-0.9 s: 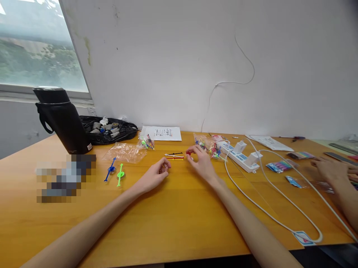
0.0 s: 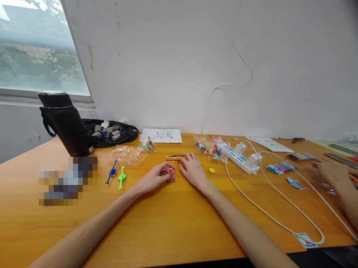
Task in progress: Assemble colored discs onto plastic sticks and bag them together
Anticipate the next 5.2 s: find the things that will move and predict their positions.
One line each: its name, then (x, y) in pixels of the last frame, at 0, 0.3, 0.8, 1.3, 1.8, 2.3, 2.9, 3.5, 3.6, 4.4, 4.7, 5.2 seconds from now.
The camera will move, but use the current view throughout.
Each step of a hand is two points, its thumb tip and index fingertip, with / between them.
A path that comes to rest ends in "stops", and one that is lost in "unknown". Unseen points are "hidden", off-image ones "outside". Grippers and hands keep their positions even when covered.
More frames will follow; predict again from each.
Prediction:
red disc: (171, 171) (170, 171) (168, 167) (167, 164) (167, 164) (167, 163) (167, 162) (163, 158) (158, 156) hidden hidden hidden
red plastic stick: (172, 160) (174, 159) (175, 153) (167, 161) (167, 162) (167, 161) (166, 160) (162, 158) (156, 156) (103, 167) stops
left hand: (175, 175)/(176, 171) (175, 174)/(176, 171) (172, 168)/(174, 163) (169, 164)/(171, 161) (170, 165)/(172, 160) (169, 163)/(173, 160) (169, 164)/(173, 160) (165, 158)/(165, 153) (160, 158)/(159, 155) (111, 172)/(109, 172) (108, 171)/(103, 167) (156, 146)/(149, 154)
right hand: (182, 163)/(178, 160) (183, 162)/(182, 163) (180, 158)/(179, 159) (175, 165)/(171, 164) (174, 166)/(173, 166) (174, 167)/(174, 167) (173, 167)/(174, 168) (170, 177)/(167, 176) stops

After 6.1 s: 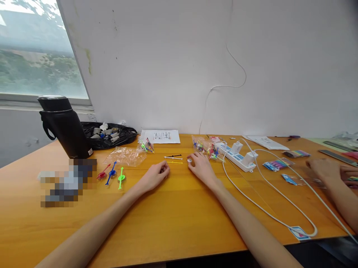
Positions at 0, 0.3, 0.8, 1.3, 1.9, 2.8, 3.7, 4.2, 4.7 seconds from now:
white disc: (190, 159) (187, 158) (168, 163) (167, 163) (166, 163) (166, 159) stops
left hand: (170, 169)/(168, 173) (170, 166)/(170, 168) (172, 163)/(171, 163) (171, 162)/(170, 162) (170, 161)/(169, 162) (169, 159)/(171, 155) (171, 160)/(173, 153) stops
right hand: (191, 162)/(188, 159) (188, 161)/(185, 158) (178, 164)/(173, 160) (184, 163)/(180, 162) (183, 164)/(177, 162) (178, 161)/(181, 160) (176, 163)/(177, 163) stops

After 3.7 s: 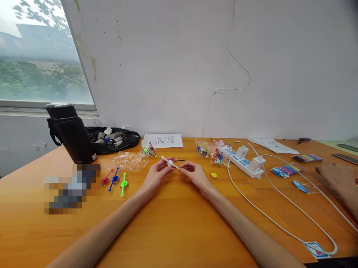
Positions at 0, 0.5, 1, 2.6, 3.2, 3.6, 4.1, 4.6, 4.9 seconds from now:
white disc: (170, 162) (170, 163) (170, 164) hidden (107, 175) stops
white plastic stick: (171, 163) (171, 164) (171, 165) (104, 173) (107, 174) stops
yellow disc: (214, 175) (214, 175) (214, 175) (214, 175) (214, 175) (207, 169) (198, 160) (164, 169) (161, 168)
left hand: (174, 167)/(175, 159) (173, 165)/(173, 157) (173, 165)/(174, 158) (110, 168)/(106, 168) (113, 157)/(112, 155) (164, 163)/(158, 172) (169, 174)/(169, 170) (169, 171)/(170, 165) (166, 167)/(165, 164)
right hand: (179, 170)/(180, 170) (179, 171)/(179, 170) (179, 172)/(178, 172) (170, 191)/(164, 193) (168, 190)/(164, 193) (203, 160)/(202, 161) (196, 164)/(194, 161) (178, 174)/(171, 168) (179, 173)/(174, 167)

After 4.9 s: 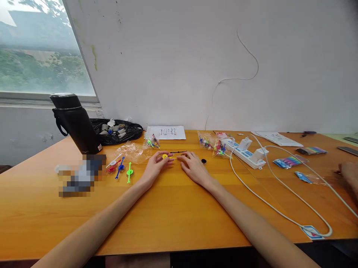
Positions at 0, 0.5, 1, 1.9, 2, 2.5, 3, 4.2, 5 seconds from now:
yellow disc: (165, 156) (166, 156) (172, 159) (174, 162) (174, 161) (175, 160) (174, 160) (172, 161) (169, 158)
left hand: (170, 156)/(169, 153) (171, 157)/(172, 154) (176, 164)/(177, 157) (177, 164)/(181, 157) (177, 164)/(182, 157) (177, 163)/(179, 158) (177, 162)/(179, 159) (177, 162)/(178, 160) (171, 157)/(173, 155)
right hand: (183, 162)/(177, 156) (183, 158)/(183, 159) (180, 157)/(180, 156) (177, 162)/(177, 162) (177, 162)/(178, 160) (177, 162)/(180, 158) (177, 162)/(178, 155) (175, 163)/(172, 160) (174, 169)/(172, 154)

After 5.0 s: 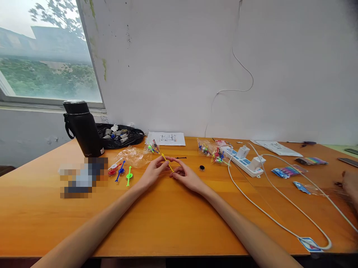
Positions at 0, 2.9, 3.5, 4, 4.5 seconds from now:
yellow disc: (168, 163) (111, 182) stops
yellow plastic stick: (168, 163) (110, 182) stops
left hand: (170, 162)/(172, 161) (173, 169)/(175, 172) (172, 177)/(175, 181) (173, 178)/(176, 181) (169, 170)/(172, 174)

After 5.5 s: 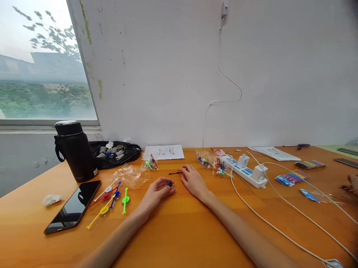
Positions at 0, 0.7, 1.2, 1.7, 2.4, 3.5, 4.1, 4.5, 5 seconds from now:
black disc: (169, 183) (171, 184) (172, 181) (171, 181) (172, 183) (164, 177) (117, 212) stops
black plastic stick: (176, 173) (183, 169) (172, 179) (170, 180) (171, 182) (163, 178) (115, 216) (112, 218) (112, 218)
left hand: (172, 185)/(171, 182) (174, 185)/(172, 182) (174, 184)/(174, 180) (174, 184)/(176, 180) (174, 185)/(177, 180) (166, 175)/(167, 175) (124, 204)/(119, 207) (124, 201)/(123, 194) (168, 178)/(162, 191)
right hand: (183, 174)/(178, 170) (185, 169)/(184, 171) (176, 179)/(176, 179) (174, 181)/(175, 180) (174, 184)/(172, 181) (183, 171)/(177, 173) (182, 182)/(177, 180) (180, 183)/(176, 182) (190, 173)/(193, 183)

